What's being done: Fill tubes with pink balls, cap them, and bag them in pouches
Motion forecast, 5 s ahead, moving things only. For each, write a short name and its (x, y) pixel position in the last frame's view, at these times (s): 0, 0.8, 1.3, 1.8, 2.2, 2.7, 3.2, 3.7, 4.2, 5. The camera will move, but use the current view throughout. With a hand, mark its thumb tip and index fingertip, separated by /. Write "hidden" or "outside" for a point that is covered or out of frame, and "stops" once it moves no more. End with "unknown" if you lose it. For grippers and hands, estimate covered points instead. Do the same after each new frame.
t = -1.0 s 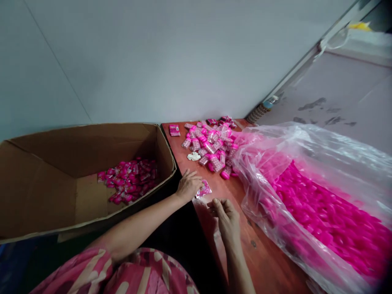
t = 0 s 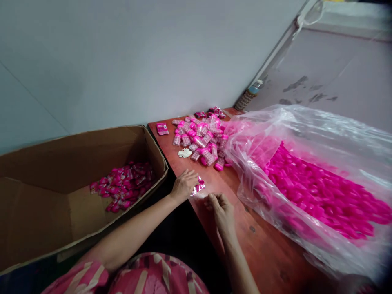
pink printed pouch: (198, 186) (196, 186) (185, 177) (188, 179) (188, 182) (188, 182) (190, 181) (196, 181) (200, 186) (151, 164)
pink-capped tube of balls: (219, 164) (220, 165) (219, 169) (199, 196) (199, 196) (200, 195) (200, 195) (198, 195) (201, 193) (150, 164)
left hand: (199, 181)/(202, 178) (199, 185)/(198, 192) (185, 174)/(184, 175) (189, 177)/(189, 179) (189, 179)/(190, 181) (188, 179)/(189, 179) (191, 179)/(191, 181) (201, 186)/(198, 190) (206, 197)/(204, 199) (185, 178)/(184, 170)
right hand: (210, 194)/(209, 197) (221, 167)/(215, 164) (222, 173)/(224, 171) (197, 202)/(197, 202) (196, 202)/(196, 203) (197, 202)/(198, 202) (198, 200)/(197, 201) (196, 202)/(196, 201) (199, 202)/(199, 205) (210, 199)/(208, 202)

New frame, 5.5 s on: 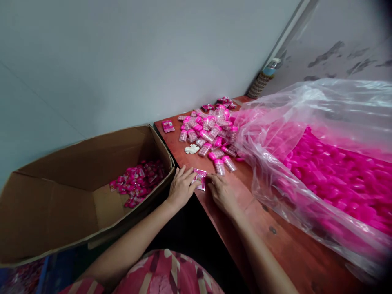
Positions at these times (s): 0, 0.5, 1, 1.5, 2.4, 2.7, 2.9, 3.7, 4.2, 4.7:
pink printed pouch: (200, 179) (204, 177) (201, 190) (184, 175) (196, 176) (200, 177) (202, 178) (201, 184) hidden hidden
pink-capped tube of balls: (219, 167) (219, 167) (219, 167) (217, 179) (205, 193) (205, 192) (204, 196) (204, 190) hidden hidden
pink printed pouch: hidden hidden (193, 176) (193, 176) (193, 176) (193, 176) (193, 176) (193, 176) (195, 181) (206, 178)
left hand: (199, 183)/(201, 175) (203, 182)/(206, 175) (202, 187)/(202, 192) (188, 173)/(188, 176) (200, 177)/(202, 181) (205, 183)/(205, 189) (206, 184)/(205, 190) (205, 191)/(206, 197) (200, 183)/(198, 173) (205, 185)/(208, 176)
right hand: (210, 183)/(204, 177) (211, 182)/(213, 174) (212, 177)/(213, 175) (216, 181)/(215, 188) (205, 196)/(201, 202) (205, 198)/(201, 202) (207, 197)/(200, 203) (207, 197)/(208, 192) (212, 194)/(211, 196) (211, 183)/(213, 177)

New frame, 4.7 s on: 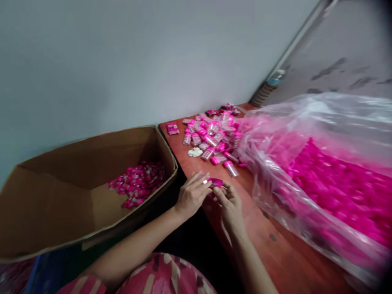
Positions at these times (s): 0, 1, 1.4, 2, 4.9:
pink printed pouch: (214, 183) (198, 180) (205, 182) (214, 182) hidden
pink-capped tube of balls: (231, 168) (220, 194) (215, 197) (214, 196) hidden
left hand: (211, 190)/(214, 181) (198, 177)/(198, 179) (206, 180)/(206, 183) (215, 189)/(212, 194) unknown
right hand: (217, 188)/(219, 182) (219, 196)/(217, 200) (212, 201)/(211, 204) (210, 203)/(211, 206) unknown

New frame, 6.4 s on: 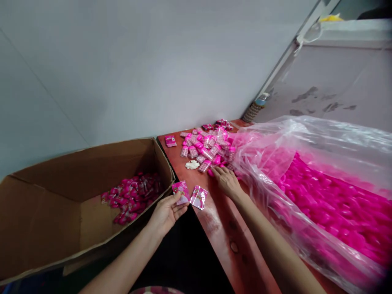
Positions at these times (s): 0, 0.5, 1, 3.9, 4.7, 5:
pink-capped tube of balls: (213, 171) (207, 202) (196, 211) hidden hidden hidden
left hand: (181, 194)/(182, 195) (178, 187)/(179, 190) (188, 191)/(189, 196) unknown
right hand: (219, 176)/(212, 170) (208, 199)/(204, 202) (197, 208)/(195, 212) unknown

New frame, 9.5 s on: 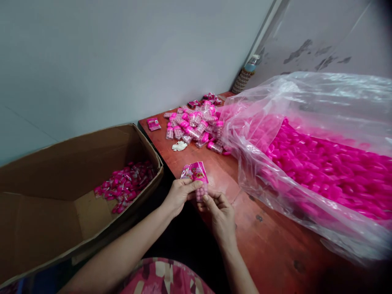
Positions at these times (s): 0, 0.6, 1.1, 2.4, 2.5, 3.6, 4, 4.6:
pink printed pouch: (198, 173) (127, 167) hidden hidden hidden hidden hidden hidden
pink-capped tube of balls: (201, 189) (127, 167) hidden hidden hidden hidden hidden hidden
pink-capped tube of balls: (215, 147) (215, 147) (215, 147) (206, 178) (201, 189) stops
left hand: (202, 182)/(203, 186) (165, 172)/(168, 166) (188, 178)/(192, 172) (181, 165)/(181, 166) (185, 167)/(186, 167) (190, 170)/(191, 171) stops
right hand: (205, 196)/(205, 193) (205, 187)/(204, 192) (200, 181)/(202, 178) (204, 177)/(206, 183) (199, 191)/(199, 193) stops

